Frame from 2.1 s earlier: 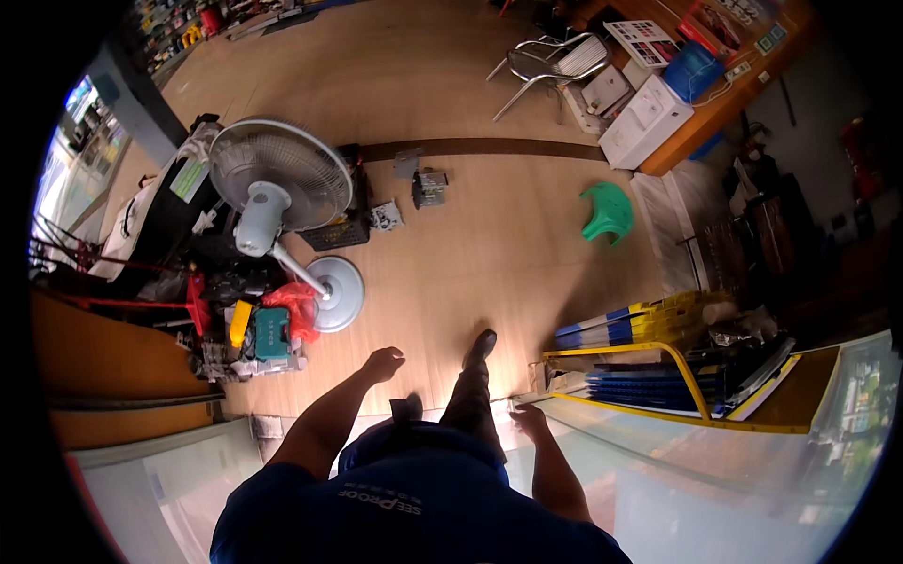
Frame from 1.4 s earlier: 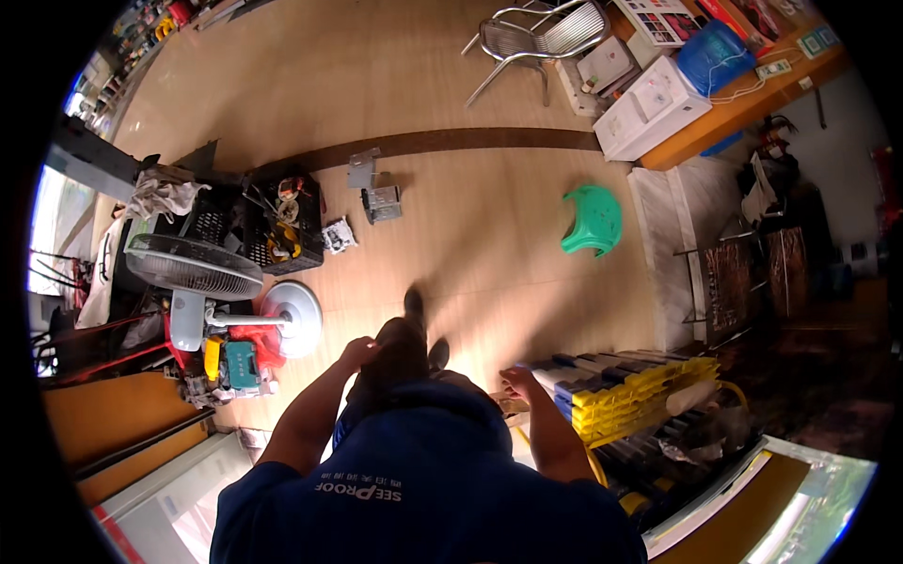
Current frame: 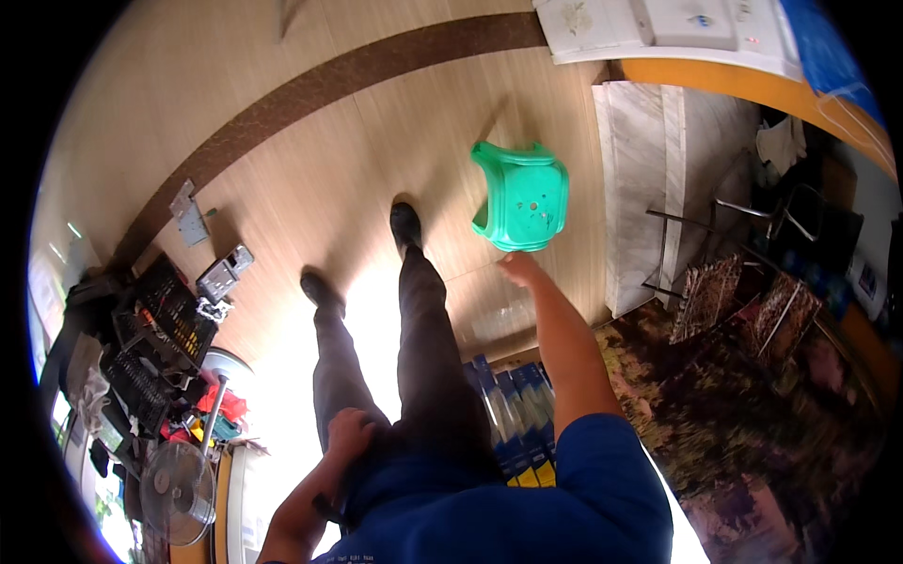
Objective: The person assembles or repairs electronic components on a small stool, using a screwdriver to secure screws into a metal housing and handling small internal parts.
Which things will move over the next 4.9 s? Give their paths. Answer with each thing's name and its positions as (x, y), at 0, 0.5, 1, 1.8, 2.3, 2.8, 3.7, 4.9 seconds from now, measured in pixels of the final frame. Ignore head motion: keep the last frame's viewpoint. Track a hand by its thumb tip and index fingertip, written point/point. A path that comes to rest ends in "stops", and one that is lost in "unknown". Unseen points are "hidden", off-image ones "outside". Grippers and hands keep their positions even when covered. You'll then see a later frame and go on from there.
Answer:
green plastic stool: (522, 197) (517, 191) (436, 163) (335, 186) (276, 240) (287, 229) hidden hidden
left hand: (372, 427)/(366, 415) (372, 395)/(352, 373) (344, 383)/(323, 364) (266, 347)/(260, 338) (293, 287)/(284, 270) (294, 212)/(286, 209) (311, 210)/(309, 202) (175, 440)/(146, 415)
right hand: (494, 264)/(505, 271) (506, 205)/(513, 207) (435, 180)/(450, 169) (350, 201)/(369, 200) (177, 170)/(185, 164) (203, 324)/(201, 314) (189, 304)/(185, 306) (182, 277)/(177, 280)

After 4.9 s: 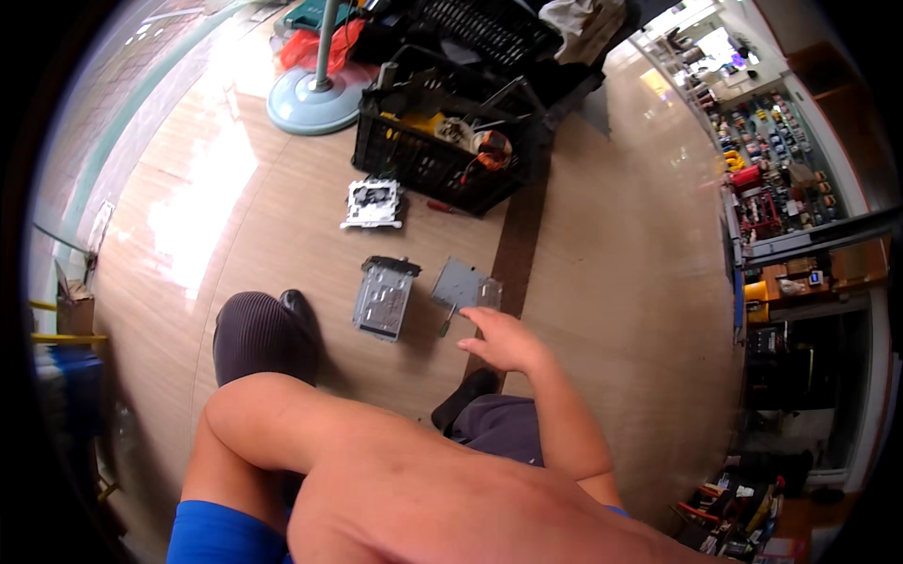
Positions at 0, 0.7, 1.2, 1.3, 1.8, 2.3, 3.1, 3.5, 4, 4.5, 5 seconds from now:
left hand: outside outside (553, 545)/(583, 495) (575, 543)/(607, 501) outside (178, 299)/(180, 284) (237, 462)/(223, 454) (225, 502)/(221, 512) (340, 356)/(339, 329) (399, 273)/(407, 243) (335, 284)/(337, 260)
right hand: (462, 344)/(466, 313) (477, 352)/(480, 322) (488, 353)/(493, 321) (489, 353)/(494, 322) (484, 351)/(486, 321) (503, 345)/(509, 314) (509, 317)/(519, 287) (472, 318)/(482, 289) (488, 329)/(498, 308) (465, 357)/(472, 349) (438, 331)/(440, 324)

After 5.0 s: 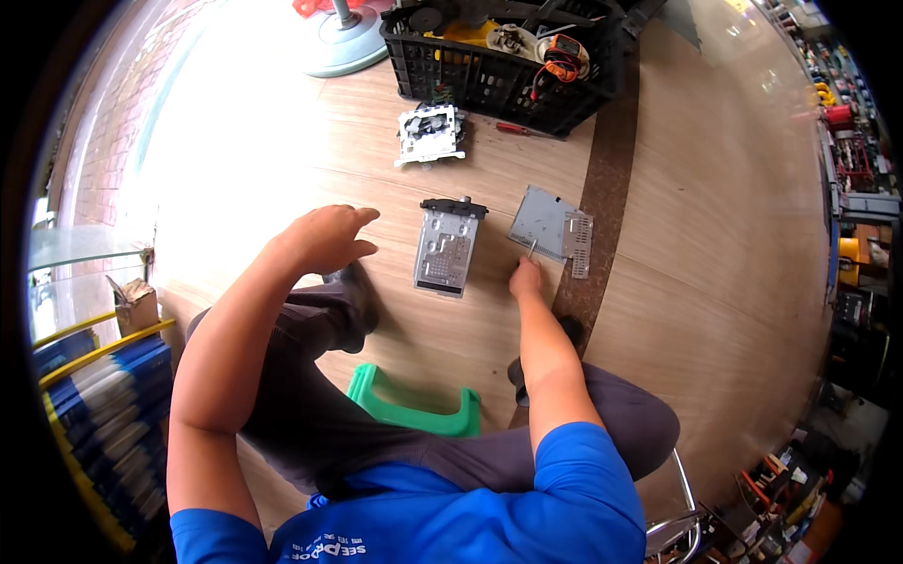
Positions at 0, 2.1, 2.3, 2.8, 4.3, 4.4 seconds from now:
green-handled screwdriver: (531, 254) (460, 235) (458, 236) (457, 234) (485, 265) (477, 266)
left hand: (370, 246)/(372, 214) (404, 286)/(418, 274) (404, 290)/(419, 277) (406, 294)/(421, 281) (441, 258)/(430, 248) (432, 262)/(416, 254)
right hand: (518, 270)/(520, 262) (464, 236)/(474, 235) (462, 236)/(473, 235) (461, 236)/(472, 236) (479, 264)/(485, 247) (466, 268)/(472, 252)

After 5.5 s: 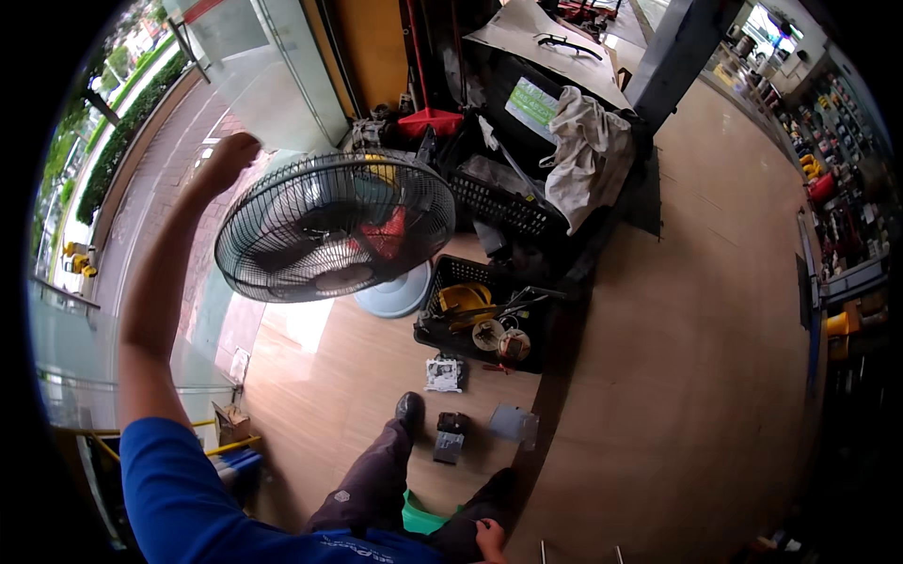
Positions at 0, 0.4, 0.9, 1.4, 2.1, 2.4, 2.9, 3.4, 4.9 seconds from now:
green-handled screwdriver: hidden hidden hidden hidden hidden hidden (486, 442) (509, 459) (453, 443)
pedestal fan with wire cage: (334, 226) (328, 238) (336, 241) (304, 234) stops
left hand: (248, 155)/(248, 157) (339, 168)/(334, 167) (341, 173)/(333, 171) (198, 212)/(192, 200) outside (419, 512)/(417, 506) (433, 456)/(430, 453) (416, 440)/(413, 435) (434, 451)/(430, 444)
right hand: (474, 519)/(479, 519) (444, 509)/(450, 509) (442, 506)/(447, 506) (445, 522)/(449, 523) (491, 551)/(493, 550) (494, 495)/(494, 494) (490, 444)/(491, 441) (512, 466)/(518, 460) (454, 447)/(456, 442)

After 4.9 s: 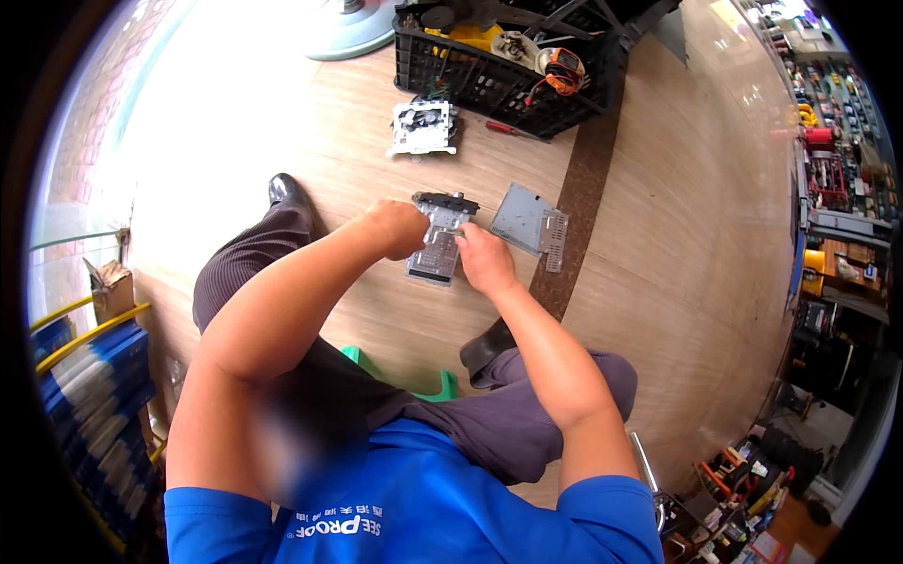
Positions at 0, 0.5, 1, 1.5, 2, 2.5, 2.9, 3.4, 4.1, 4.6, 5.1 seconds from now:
left hand: (419, 249)/(411, 236) (407, 266)/(401, 255) (409, 264)/(407, 251) (412, 261)/(405, 246) (418, 260)/(413, 245) stops

